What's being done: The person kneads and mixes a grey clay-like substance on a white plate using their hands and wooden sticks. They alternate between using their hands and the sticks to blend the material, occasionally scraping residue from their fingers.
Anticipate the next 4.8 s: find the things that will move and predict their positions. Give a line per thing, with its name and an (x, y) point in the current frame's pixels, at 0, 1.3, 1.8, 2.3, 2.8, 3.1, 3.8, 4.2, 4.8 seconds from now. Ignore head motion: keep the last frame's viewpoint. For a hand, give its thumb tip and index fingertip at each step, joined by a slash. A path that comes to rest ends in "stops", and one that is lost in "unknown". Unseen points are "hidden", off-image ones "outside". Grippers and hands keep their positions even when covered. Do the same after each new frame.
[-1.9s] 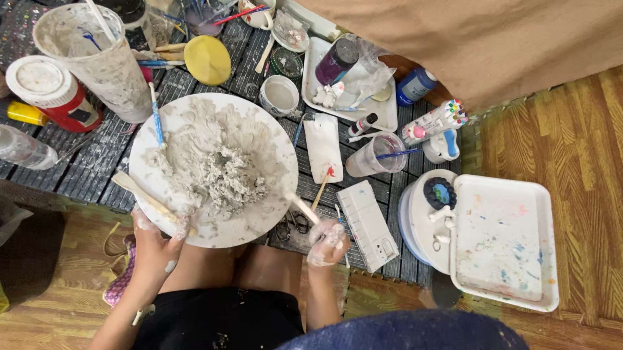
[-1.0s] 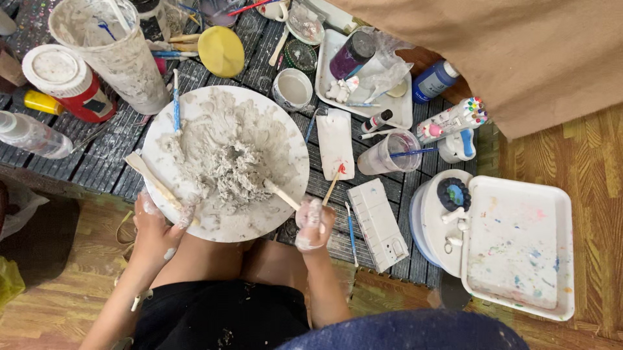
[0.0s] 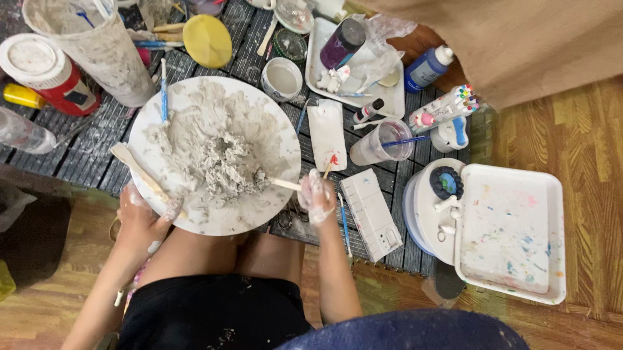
slim wooden sculpting stick: (285, 184) (280, 193) (278, 181) (285, 182) (284, 184) (285, 184) (285, 190) (289, 196) (240, 178)
right hand: (318, 176)/(310, 201) (294, 207)/(295, 219) (297, 201)/(292, 204) (303, 194)/(296, 203) (302, 202)/(298, 209) (310, 188)/(302, 201) (309, 192)/(296, 199) (328, 215)/(310, 208) (246, 169)/(242, 163)

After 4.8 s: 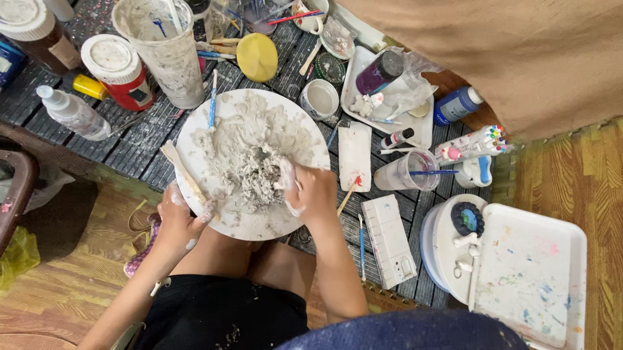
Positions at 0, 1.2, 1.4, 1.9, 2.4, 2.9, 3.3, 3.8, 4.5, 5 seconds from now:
slim wooden sculpting stick: (280, 185) (292, 182) (317, 177) (322, 139) (302, 121) (290, 141) (302, 186) (314, 186) (341, 201) (292, 194)
right hand: (288, 177)/(283, 171) (304, 172)/(299, 173) (356, 169)/(340, 166) (349, 130)/(333, 129) (327, 101)/(312, 119) (327, 128)/(317, 140) (337, 174)/(326, 196) (352, 175)/(341, 188) (378, 211)/(374, 204) (303, 197)/(299, 198)

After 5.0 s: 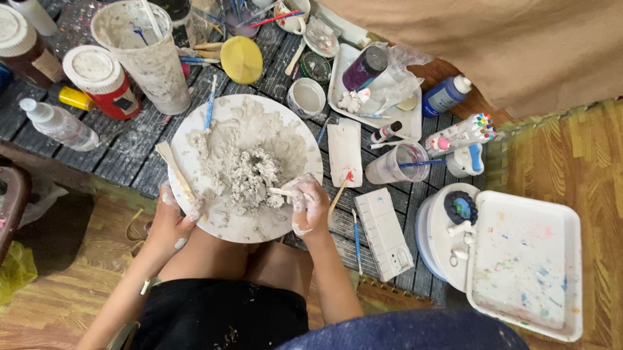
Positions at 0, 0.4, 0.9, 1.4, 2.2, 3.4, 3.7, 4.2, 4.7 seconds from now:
slim wooden sculpting stick: (285, 192) (282, 211) (312, 221) (303, 210) (332, 199) (303, 198) (284, 200) (306, 209) (298, 195)
right hand: (296, 195)/(292, 196) (304, 239)/(297, 232) (355, 232)/(341, 239) (342, 216)/(328, 215) (380, 209)/(363, 207) (338, 193)/(331, 191) (310, 192)/(305, 195) (338, 219)/(335, 223) (318, 188)/(316, 186)

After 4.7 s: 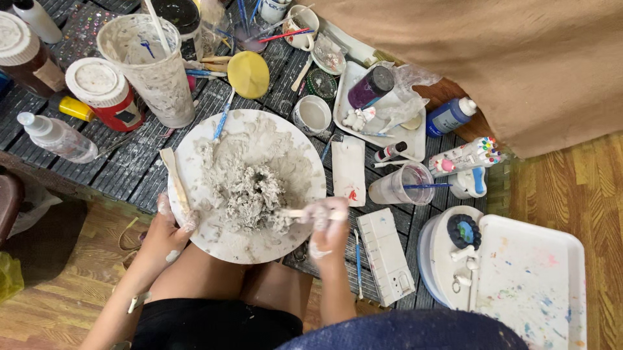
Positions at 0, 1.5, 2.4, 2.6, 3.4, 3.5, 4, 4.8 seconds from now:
slim wooden sculpting stick: (298, 213) (305, 206) (301, 201) (291, 186) (265, 224) (262, 228) (291, 218) (312, 221)
right hand: (319, 206)/(316, 204) (342, 206)/(340, 201) (354, 222)/(336, 222) (330, 200)/(319, 204) (222, 259)/(232, 260) (273, 268)/(252, 250) (322, 239)/(305, 252) (230, 242)/(232, 236)

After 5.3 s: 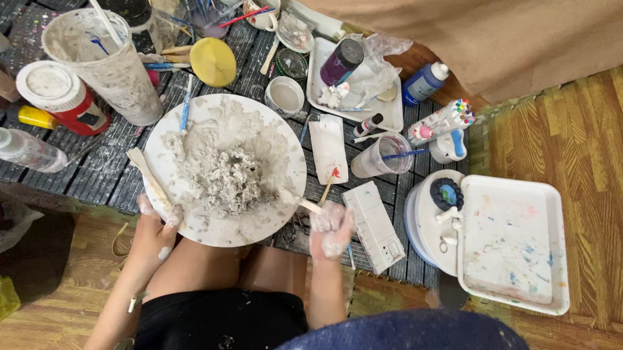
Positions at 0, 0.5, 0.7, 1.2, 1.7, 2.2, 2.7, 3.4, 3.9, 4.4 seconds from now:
slim wooden sculpting stick: (309, 205) (275, 197) (275, 212) (329, 201) (316, 195) (314, 198) (280, 205) (272, 217) (275, 209) (291, 213)
flat-bladed wooden spatula: (153, 182) (153, 182) (153, 182) (153, 183) (134, 188) (174, 195) (228, 205) (243, 213) (209, 187) (218, 199)
left hand: (180, 211)/(173, 192) (181, 210)/(171, 192) (181, 212)/(173, 195) (175, 211)/(164, 201) (126, 224)/(126, 213) (160, 229)/(166, 219) (201, 242)/(203, 225) (205, 242)/(206, 235) (185, 220)/(178, 220) (194, 233)/(196, 218)
right hand: (354, 208)/(337, 230) (314, 184)/(299, 207) (299, 220)/(279, 212) (339, 213)/(335, 205) (322, 213)/(319, 198) (326, 220)/(325, 210) (290, 228)/(291, 217) (281, 233)/(285, 224) (287, 231)/(291, 227) (297, 227)/(293, 214)

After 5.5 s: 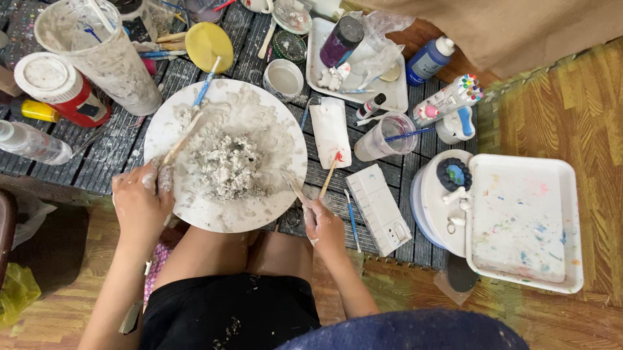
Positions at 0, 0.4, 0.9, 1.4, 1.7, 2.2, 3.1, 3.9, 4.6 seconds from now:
slim wooden sculpting stick: (302, 196) (309, 201) (311, 195) (293, 197) (292, 196) (299, 200) (295, 191) (295, 211) (304, 221)
left hand: (164, 186)/(158, 168) (164, 187)/(156, 166) (162, 190)/(156, 169) (162, 190)/(157, 174) (161, 191)/(157, 175) (165, 192)/(158, 173) (171, 190)/(162, 182) (164, 190)/(158, 171) (162, 190)/(156, 174)
right hand: (307, 209)/(308, 206) (315, 215)/(316, 213) (317, 209)/(315, 195) (302, 211)/(301, 207) (300, 217)/(302, 212) (309, 218)/(311, 207) (309, 210)/(307, 209) (301, 229)/(300, 223) (311, 244)/(310, 236)

